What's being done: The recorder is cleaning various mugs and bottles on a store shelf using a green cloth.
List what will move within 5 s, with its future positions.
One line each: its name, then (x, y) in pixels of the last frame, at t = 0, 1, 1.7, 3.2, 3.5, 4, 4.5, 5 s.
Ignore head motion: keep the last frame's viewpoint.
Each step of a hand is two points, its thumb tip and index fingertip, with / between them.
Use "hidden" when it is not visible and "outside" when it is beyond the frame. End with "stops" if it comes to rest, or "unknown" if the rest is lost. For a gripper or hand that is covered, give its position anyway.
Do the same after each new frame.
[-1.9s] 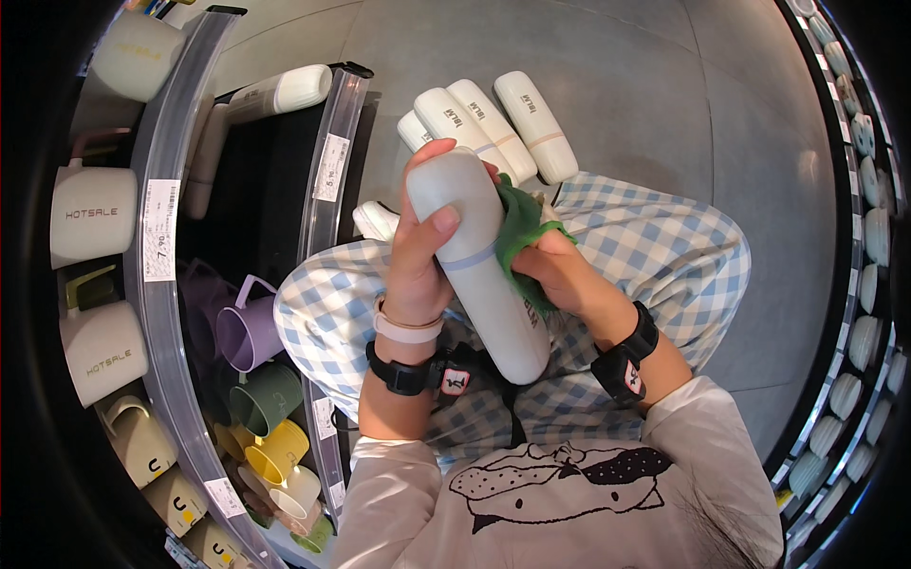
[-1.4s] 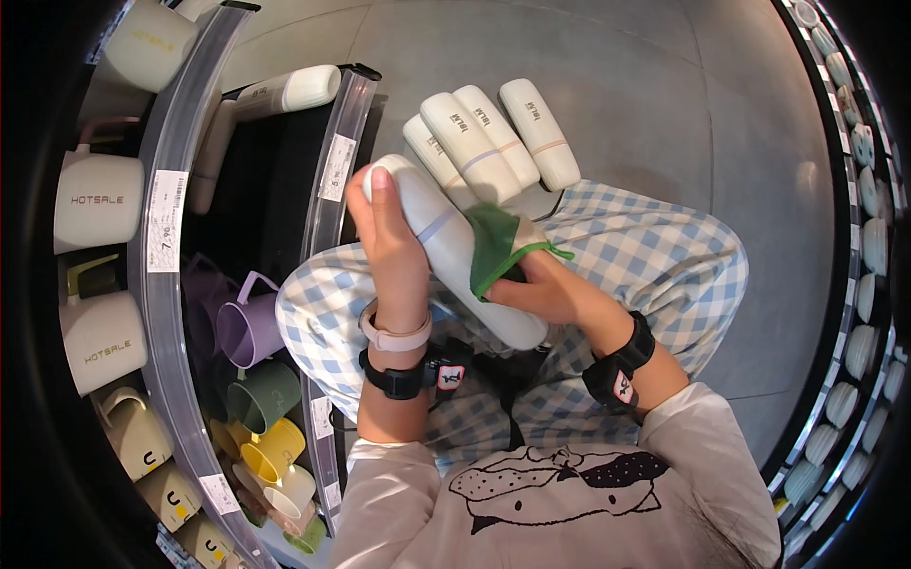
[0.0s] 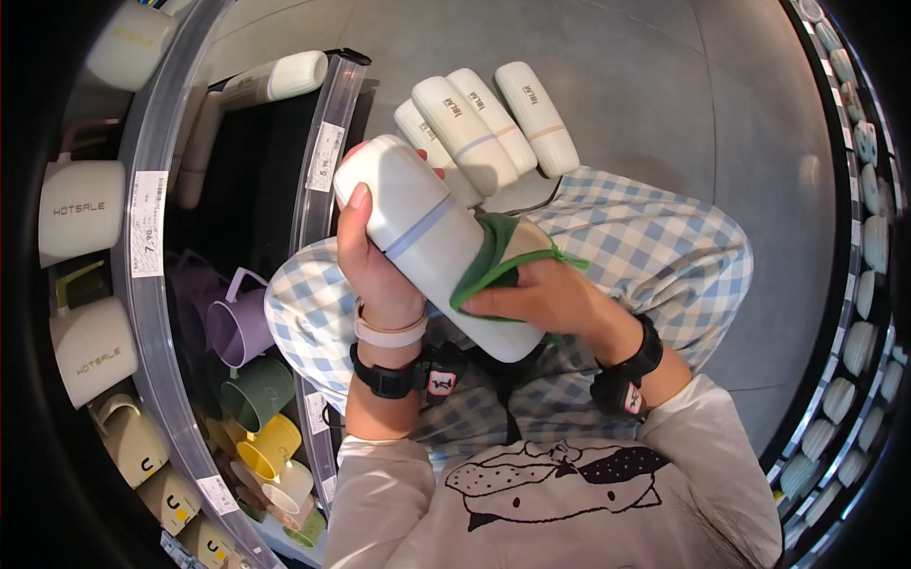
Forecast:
green cleaning cloth: (500, 256) (509, 247) (521, 263) (508, 225) (532, 199) (527, 204) (493, 251) (495, 279)
white bottle with blue band: (436, 246) (433, 241) (466, 269) (459, 224) (474, 236) (466, 242) (414, 227) (422, 256)
left hand: (349, 188)/(394, 142) (328, 196)/(374, 144) (413, 233)/(465, 168) (434, 186)/(407, 182) (447, 195)/(415, 185) (384, 188)/(415, 162) (317, 195)/(362, 153) (356, 183)/(354, 156)
right hand: (475, 308)/(457, 260) (503, 293)/(474, 235) (488, 261)/(468, 242) (469, 263)/(473, 226) (498, 207)/(488, 199) (500, 197)/(471, 200) (461, 304)/(462, 252) (466, 346)/(448, 286)

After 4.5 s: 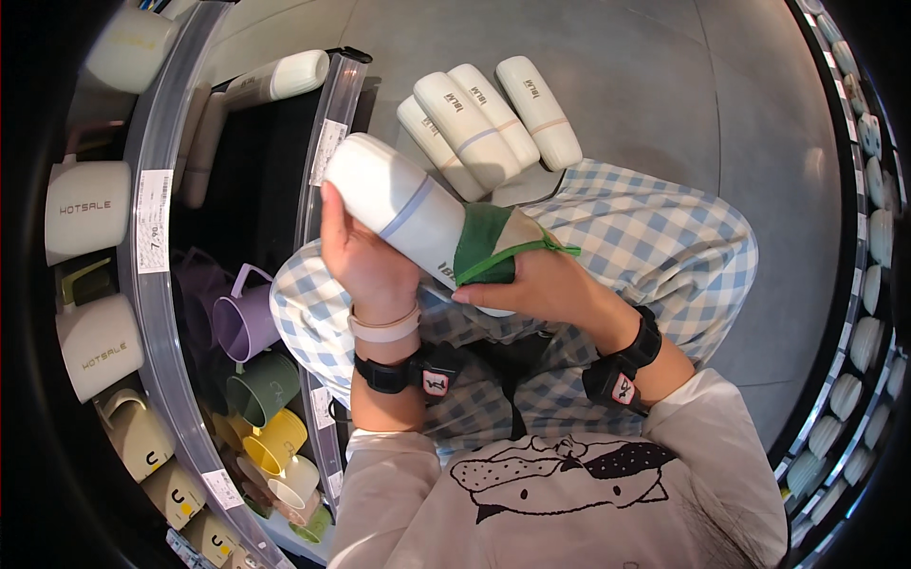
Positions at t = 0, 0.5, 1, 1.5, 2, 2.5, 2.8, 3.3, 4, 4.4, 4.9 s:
green cleaning cloth: (495, 243) (498, 272) (507, 255) (544, 219) (592, 141) (434, 284) (560, 183) (524, 173) (717, 154) (781, 280) (663, 206)
white bottle with blue band: (417, 220) (440, 244) (486, 224) (482, 188) (461, 189) (429, 161) (518, 200) (512, 222) (481, 131) (546, 107) (540, 84)
left hand: (320, 190)/(365, 149) (358, 177)/(356, 151) (463, 199)/(433, 145) (412, 191)/(482, 148) (365, 177)/(464, 146) (358, 189)/(439, 153) (532, 226)/(493, 177) (523, 246)/(509, 196) (496, 160)/(458, 130) (493, 106)/(530, 91) (485, 123)/(520, 88)
right hand: (464, 296)/(464, 245) (469, 338)/(451, 279) (459, 304)/(457, 279) (488, 222)/(493, 207) (627, 181)/(571, 131) (464, 347)/(416, 286) (542, 160)/(503, 152) (509, 169)/(547, 117) (745, 180)/(735, 140) (798, 275)/(802, 237) (665, 224)/(665, 179)

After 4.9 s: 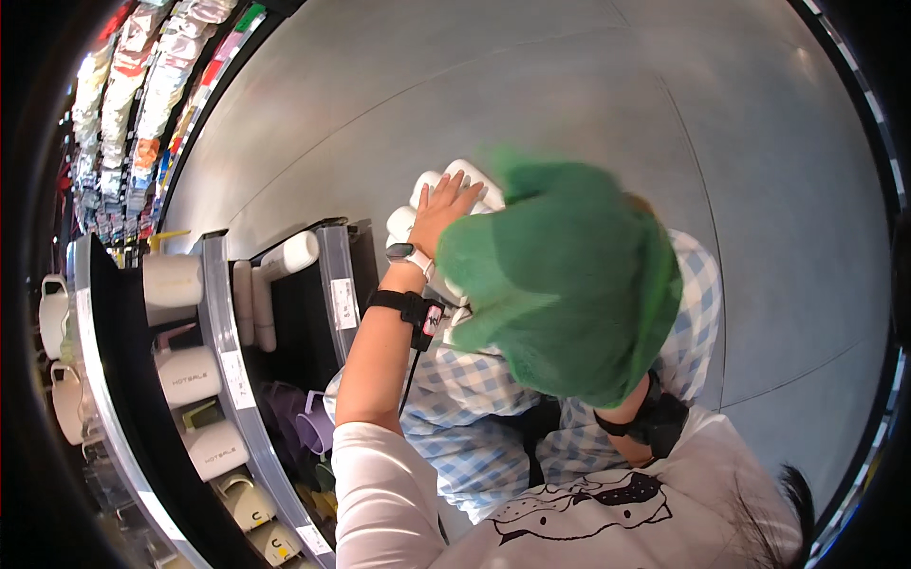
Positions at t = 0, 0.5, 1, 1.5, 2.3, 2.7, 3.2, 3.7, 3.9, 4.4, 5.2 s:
green cleaning cloth: (567, 277) (484, 335) (498, 308) (499, 322) (454, 358) (495, 378) (455, 358) (490, 417) (484, 365) (433, 367) (521, 260)
white bottle with blue band: (288, 257) (282, 264) (293, 256) (358, 337) (381, 367) (381, 376) (369, 363) (352, 375) (351, 363) (415, 316) (496, 331)
left hand: (452, 232)/(465, 190) (279, 250)/(254, 278) (287, 238)/(293, 243) (364, 336)/(367, 304) (374, 377)/(368, 324) (356, 384)/(366, 325) (352, 356)/(359, 324) (360, 407)/(385, 318) (335, 376)/(363, 316) (424, 353)/(436, 315) (523, 374)/(472, 345)
right hand: (569, 297)/(566, 246) (465, 333)/(465, 282) (468, 309)/(474, 258) (461, 309)/(453, 274) (439, 357)/(433, 333) (473, 344)/(457, 346) (439, 372)/(435, 333) (459, 377)/(442, 374) (452, 345)/(443, 335) (432, 378)/(426, 315) (533, 226)/(537, 208)

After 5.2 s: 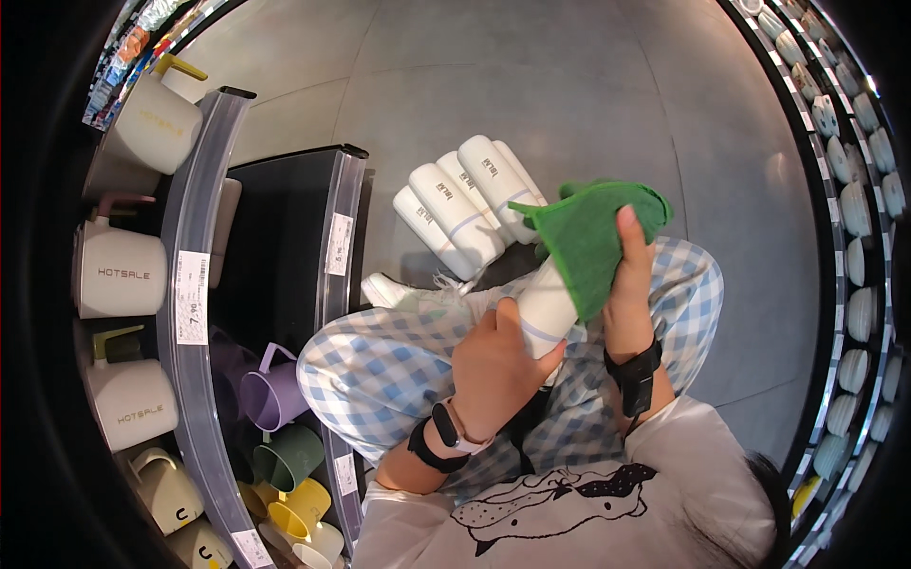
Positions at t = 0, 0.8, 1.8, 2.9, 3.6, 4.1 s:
green cleaning cloth: (591, 235) (611, 232) (656, 215) (661, 244) (637, 253) (584, 240)
white bottle with blue band: (555, 296) (536, 288) (528, 276) (481, 205) stops
left hand: (556, 348)/(514, 311) (531, 326)/(498, 287) (551, 332)/(526, 292) (267, 211)/(224, 198) (210, 235)/(189, 234) (426, 233)/(458, 216)
right hand: (622, 207)/(613, 196) (681, 220)/(628, 184) (695, 249)/(682, 198) (664, 253)/(644, 220) (603, 310)/(587, 283) (556, 294)/(538, 268)

